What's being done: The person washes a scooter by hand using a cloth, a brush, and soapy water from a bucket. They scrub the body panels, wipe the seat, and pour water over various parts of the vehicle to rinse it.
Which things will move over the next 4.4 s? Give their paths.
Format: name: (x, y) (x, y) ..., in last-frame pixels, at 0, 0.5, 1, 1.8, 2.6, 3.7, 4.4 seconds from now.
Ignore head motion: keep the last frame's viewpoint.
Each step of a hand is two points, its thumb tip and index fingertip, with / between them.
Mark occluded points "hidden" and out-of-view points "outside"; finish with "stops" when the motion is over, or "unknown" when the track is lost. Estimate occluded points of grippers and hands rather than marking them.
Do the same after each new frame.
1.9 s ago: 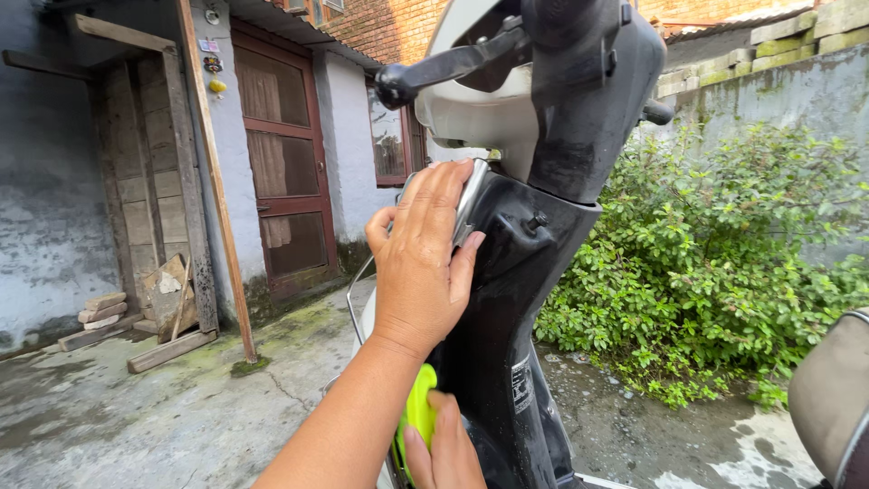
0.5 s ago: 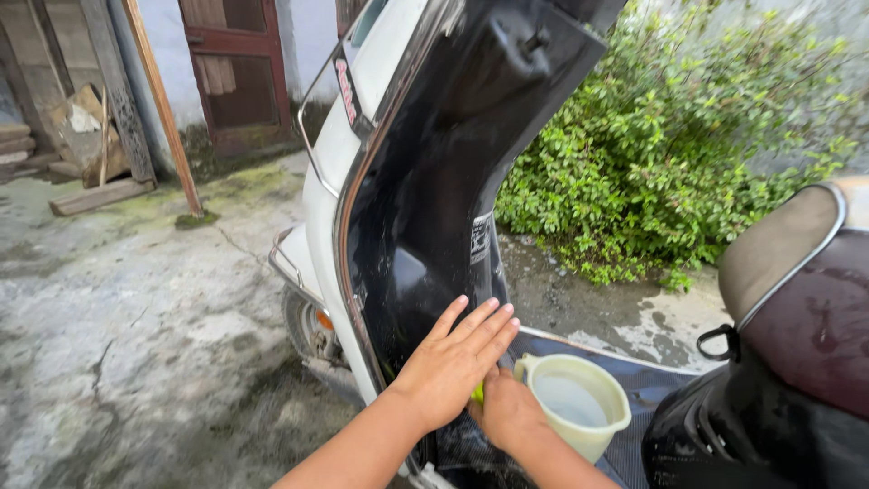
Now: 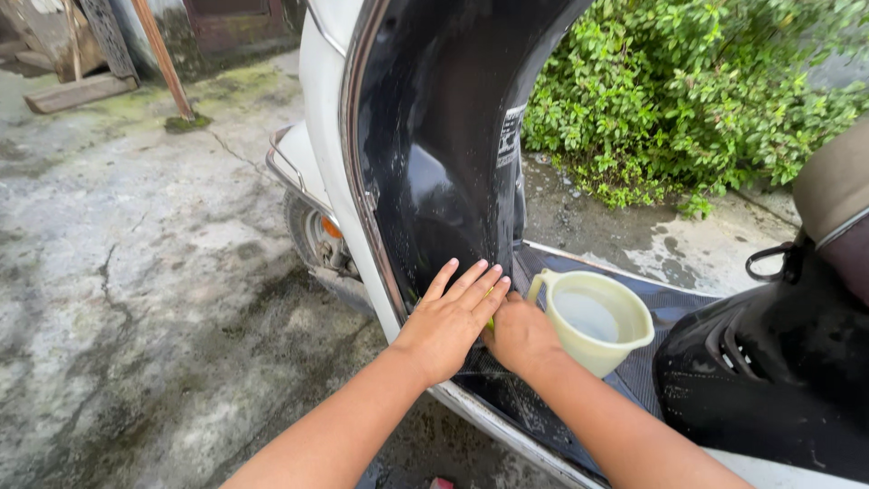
neon green scrub brush: (490, 323) (455, 365) (463, 361) (456, 352) stops
pink patterned cloth: (441, 484) (441, 484) (441, 484) outside (265, 466) (533, 300) (595, 326)
left hand: (459, 325)/(504, 278) (437, 378)/(464, 319) (426, 437)/(445, 382) outside (370, 443)/(356, 392) (479, 279)/(490, 269) (548, 288)/(572, 297)
right hand: (486, 330)/(498, 303) (459, 369)/(468, 346) (451, 444)/(456, 432) outside (363, 453)/(339, 443) (519, 279)/(513, 254) (580, 329)/(570, 295)

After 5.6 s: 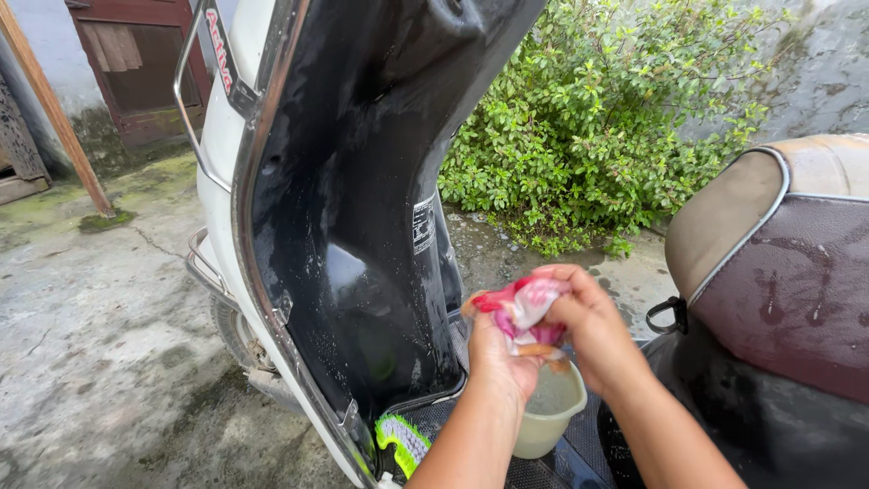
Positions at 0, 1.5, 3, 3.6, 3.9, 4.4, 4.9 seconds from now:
pink patterned cloth: (524, 315) (543, 315) outside outside outside outside outside
left hand: (488, 294)/(518, 295) (516, 288)/(528, 309) (774, 386)/(672, 358) (763, 374)/(664, 361) outside/(815, 413) outside outside
right hand: (547, 300)/(540, 270) (557, 283)/(541, 305) outside outside outside outside outside

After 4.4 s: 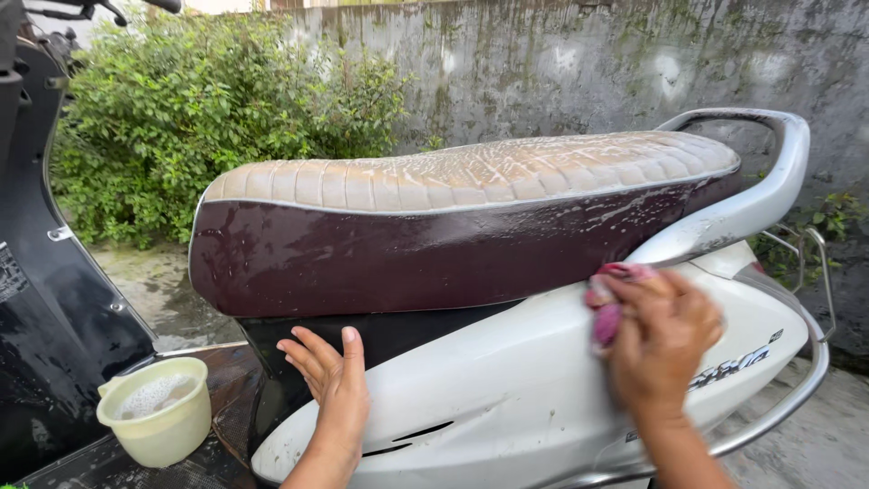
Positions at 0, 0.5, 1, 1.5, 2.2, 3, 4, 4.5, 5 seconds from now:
pink patterned cloth: (614, 306) (543, 339) (674, 302) (583, 328) (748, 274) (800, 297) (665, 373) (703, 338) (679, 355)
left hand: (347, 328)/(294, 333) (435, 336)/(386, 312) (463, 336)/(401, 313) (471, 341)/(405, 313) (474, 345)/(410, 316) (659, 356)/(684, 290) (646, 342)/(673, 293) (669, 345)/(673, 284) (656, 313)/(656, 266)
right hand: (619, 314)/(609, 283) (495, 375)/(490, 354) (621, 285)/(636, 270) (533, 337)/(535, 298) (705, 270)/(714, 262) (807, 297)/(811, 288) (675, 379)/(708, 349) (726, 324)/(729, 290) (670, 364)/(674, 323)

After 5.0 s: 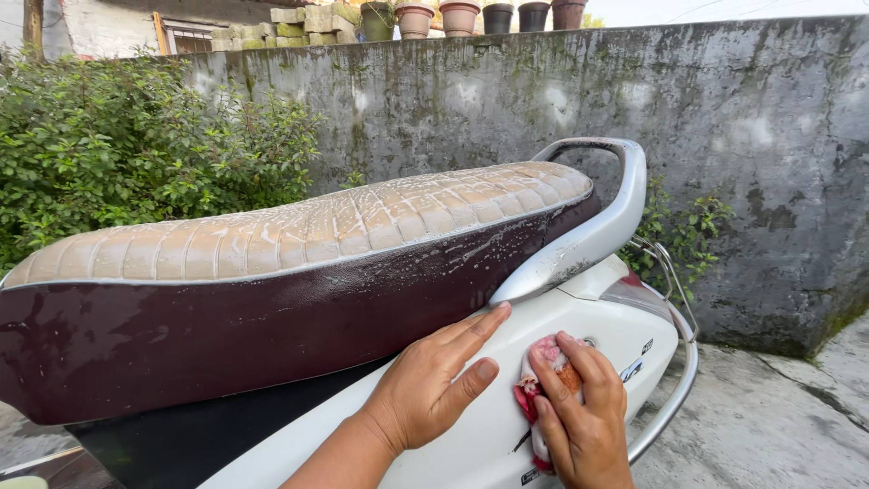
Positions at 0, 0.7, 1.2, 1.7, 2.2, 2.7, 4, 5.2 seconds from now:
pink patterned cloth: (546, 390) outside outside outside outside outside outside outside
left hand: (495, 363)/(503, 305) (333, 435)/(356, 386) outside/(321, 442) outside/(322, 447) outside/(313, 449) outside outside outside
right hand: (541, 400)/(536, 358) (311, 465)/(330, 419) outside outside outside outside outside outside

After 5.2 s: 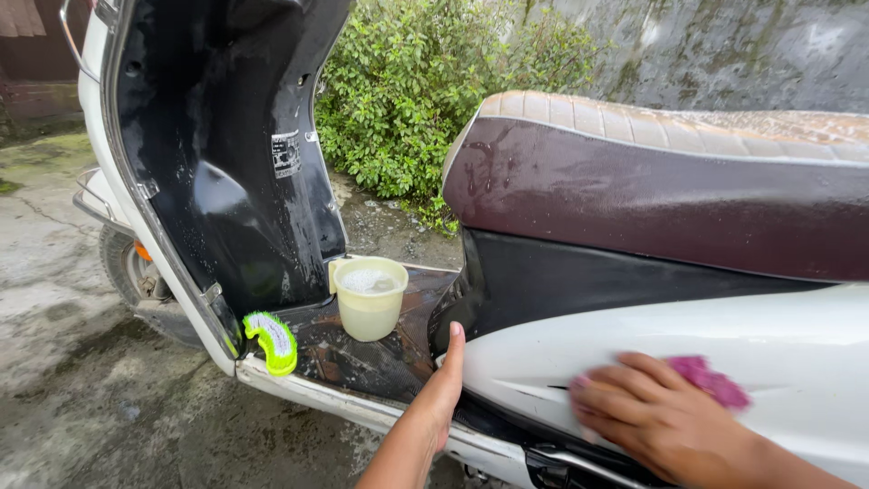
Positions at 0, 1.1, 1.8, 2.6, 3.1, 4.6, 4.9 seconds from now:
pink patterned cloth: (683, 384) hidden (698, 415) (749, 425) (804, 428) outside outside
left hand: (455, 324)/(464, 358) (553, 368)/(477, 318) (546, 369)/(476, 319) (562, 387)/(480, 319) (562, 374)/(476, 320) (563, 368)/(476, 316) (582, 369)/(501, 313)

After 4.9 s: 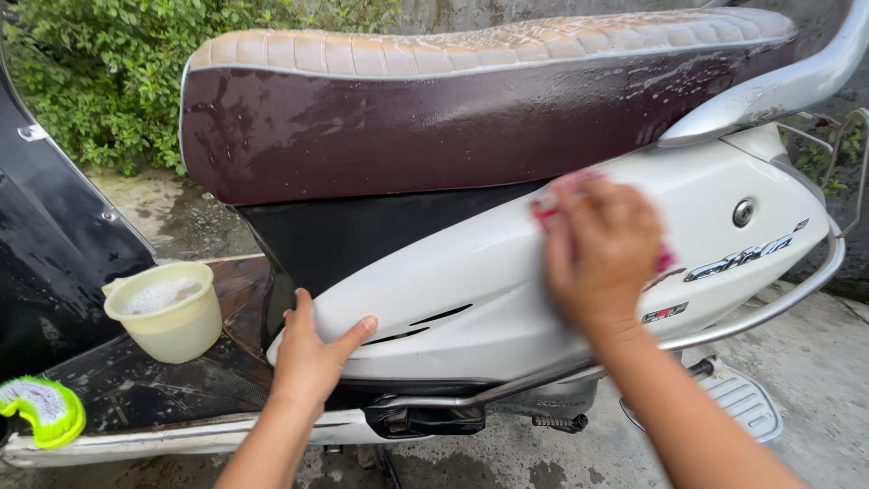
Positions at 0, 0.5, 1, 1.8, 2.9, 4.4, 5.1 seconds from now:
pink patterned cloth: (577, 211) (571, 219) (708, 222) (671, 273) (618, 353) (706, 373) (671, 390)
left hand: (383, 321)/(303, 288) (496, 347)/(481, 232) (508, 353)/(494, 228) (516, 351)/(498, 227) (610, 330)/(598, 312) (617, 435)/(627, 369) (621, 436)/(624, 370)
right hand: (564, 221)/(564, 190) (551, 245)/(543, 206) (706, 213)/(744, 174) (667, 299)/(689, 249) (631, 367)/(637, 348) (694, 382)/(710, 380) (674, 399)/(683, 392)

